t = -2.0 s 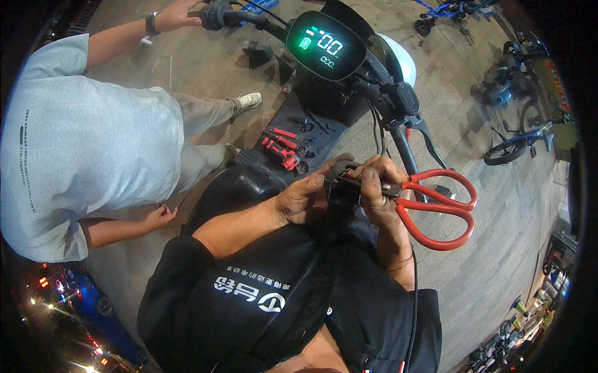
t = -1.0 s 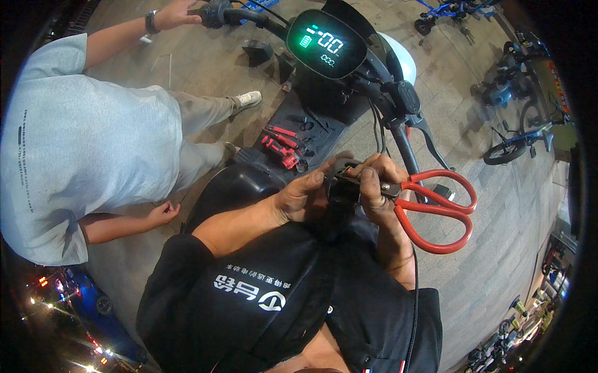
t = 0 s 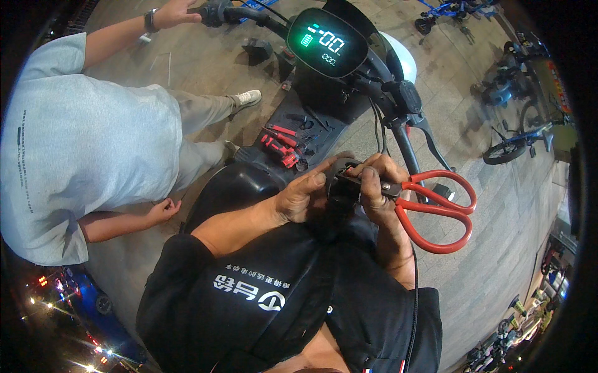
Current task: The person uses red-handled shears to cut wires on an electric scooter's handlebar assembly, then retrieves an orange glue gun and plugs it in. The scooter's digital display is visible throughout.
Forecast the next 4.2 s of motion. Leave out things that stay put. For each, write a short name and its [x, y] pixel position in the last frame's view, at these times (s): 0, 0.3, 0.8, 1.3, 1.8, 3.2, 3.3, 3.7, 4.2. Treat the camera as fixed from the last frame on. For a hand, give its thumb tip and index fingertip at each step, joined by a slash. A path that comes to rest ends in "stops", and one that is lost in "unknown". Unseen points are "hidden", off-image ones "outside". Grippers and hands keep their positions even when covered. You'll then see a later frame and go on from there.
red-handled shears: [417, 199] [409, 208] [411, 208] [415, 205] [421, 201] [417, 199] [417, 200] [417, 198] hidden
left hand: [322, 175]/[350, 154] [320, 173]/[349, 153] [319, 173]/[350, 156] [320, 170]/[353, 151] [319, 171]/[352, 151] [320, 166]/[347, 152] [321, 163]/[347, 151] [319, 167]/[346, 151] [319, 162]/[347, 151]

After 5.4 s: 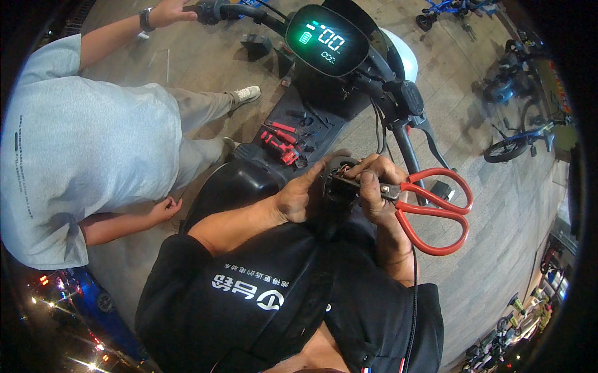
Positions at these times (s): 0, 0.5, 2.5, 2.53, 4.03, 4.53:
left hand: [318, 161]/[346, 151] [320, 159]/[352, 154] [310, 165]/[353, 177] stops

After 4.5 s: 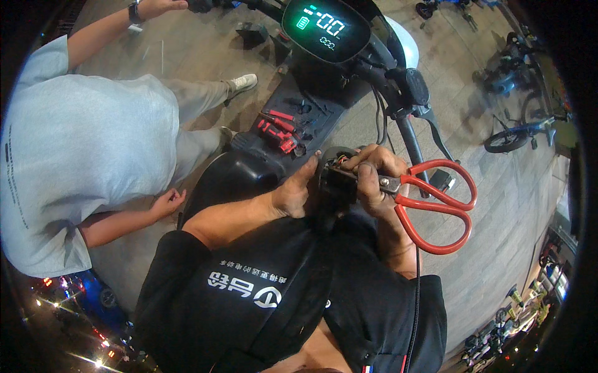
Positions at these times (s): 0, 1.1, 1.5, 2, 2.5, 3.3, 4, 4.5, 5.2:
red-handled shears: [416, 195] [422, 200] [434, 211] [432, 247] [378, 190] [224, 207] [213, 197] stops
black throttle grip with exposed wires: [334, 185] [335, 185] [334, 187] [324, 175] [341, 184] [346, 190] [333, 176] [338, 181] [323, 180]
left hand: [309, 149]/[354, 168] [316, 146]/[357, 153] [307, 145]/[358, 163] [299, 132]/[352, 144] [321, 149]/[362, 169] [331, 138]/[365, 170] [318, 135]/[356, 151] [321, 139]/[355, 148] [304, 137]/[341, 151]
right hand: [358, 166]/[363, 172] [364, 175]/[368, 176] [381, 186]/[383, 179] [381, 211]/[391, 200] [350, 193]/[349, 187] [242, 207]/[243, 204] [371, 208]/[373, 200] [363, 170]/[369, 161] [346, 169]/[358, 158]

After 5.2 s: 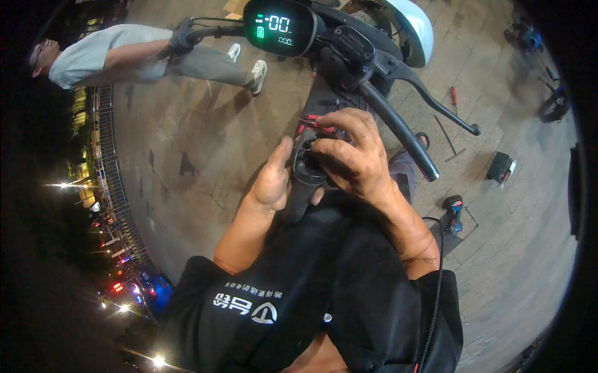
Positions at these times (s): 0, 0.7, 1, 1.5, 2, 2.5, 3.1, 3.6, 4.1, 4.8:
black throttle grip with exposed wires: [306, 173] [307, 176] [314, 176] [316, 175] [313, 175] [307, 170] [308, 152] [308, 144] [314, 156] [308, 167]
left hand: [276, 135]/[325, 142] [277, 137]/[323, 144] [280, 144]/[326, 145] [289, 141]/[327, 142] [281, 145]/[326, 138] [274, 139]/[323, 136] [270, 116]/[328, 120] [271, 106]/[330, 114] [273, 121]/[330, 126] [284, 123]/[332, 134]
right hand: [324, 159]/[322, 144] [323, 162]/[318, 148] [335, 163]/[334, 146] [332, 159]/[330, 143] [330, 161]/[329, 143] [335, 160]/[333, 142] [339, 163]/[338, 148] [346, 152]/[342, 137] [338, 153]/[337, 136] [348, 135]/[347, 119]

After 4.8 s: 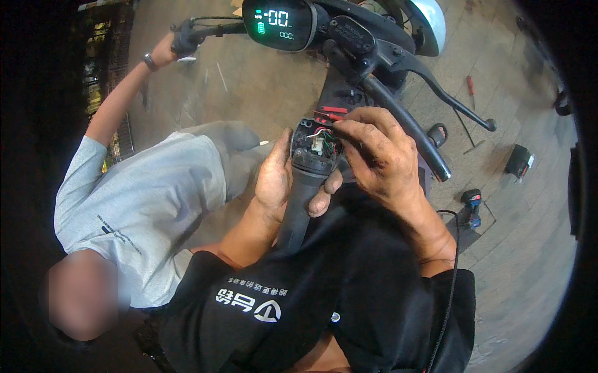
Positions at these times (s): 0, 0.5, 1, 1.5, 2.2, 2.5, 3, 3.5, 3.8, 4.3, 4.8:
red-handled shears: [264, 198] [264, 198] [264, 198] [264, 198] [264, 198] [264, 198] [264, 198] [286, 189] [382, 180] [335, 306] [341, 230]
black throttle grip with exposed wires: [308, 173] [308, 173] [320, 178] [322, 175] [323, 174] [332, 183] [347, 181] [328, 169] [330, 152] [331, 167] [328, 162]
left hand: [283, 129]/[331, 139] [285, 128]/[333, 140] [285, 136]/[340, 144] [284, 136]/[338, 141] [282, 139]/[337, 142] [310, 148]/[349, 145] [338, 133]/[372, 144] [319, 125]/[352, 147] [312, 111]/[357, 124] [303, 127]/[356, 141] [290, 126]/[340, 121]
right hand: [347, 141]/[344, 125] [344, 140]/[342, 122] [344, 164]/[336, 143] [339, 159]/[337, 142] [347, 168]/[336, 152] [366, 171]/[364, 162] [291, 209]/[290, 201] [318, 182]/[319, 176] [406, 187]/[402, 167] [371, 223]/[384, 212] [342, 178]/[354, 158]

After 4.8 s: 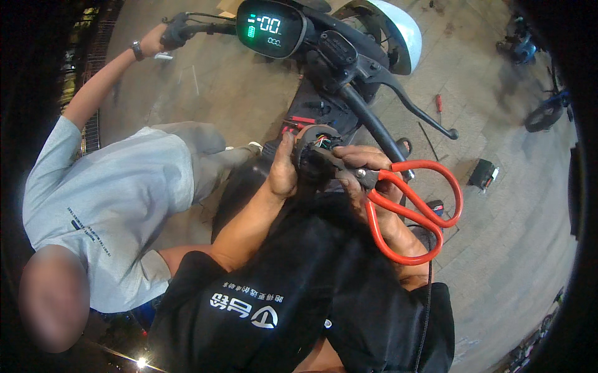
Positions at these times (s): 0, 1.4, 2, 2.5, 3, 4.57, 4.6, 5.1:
red-handled shears: [388, 191] [380, 212] [417, 180] [411, 180] [428, 159] [422, 172] [422, 172] [413, 188]
left hand: [281, 128]/[326, 128] [294, 139]/[331, 139] [295, 134]/[333, 136] [295, 137]/[331, 141] [291, 137]/[329, 139] [291, 134]/[327, 140] [292, 134]/[328, 140] [289, 133]/[323, 136]
right hand: [333, 177]/[347, 158] [314, 186]/[332, 173] [336, 174]/[349, 164] [329, 183]/[343, 171] [343, 184]/[354, 169] [329, 180]/[343, 168] [330, 180]/[343, 168] [321, 182]/[339, 167]

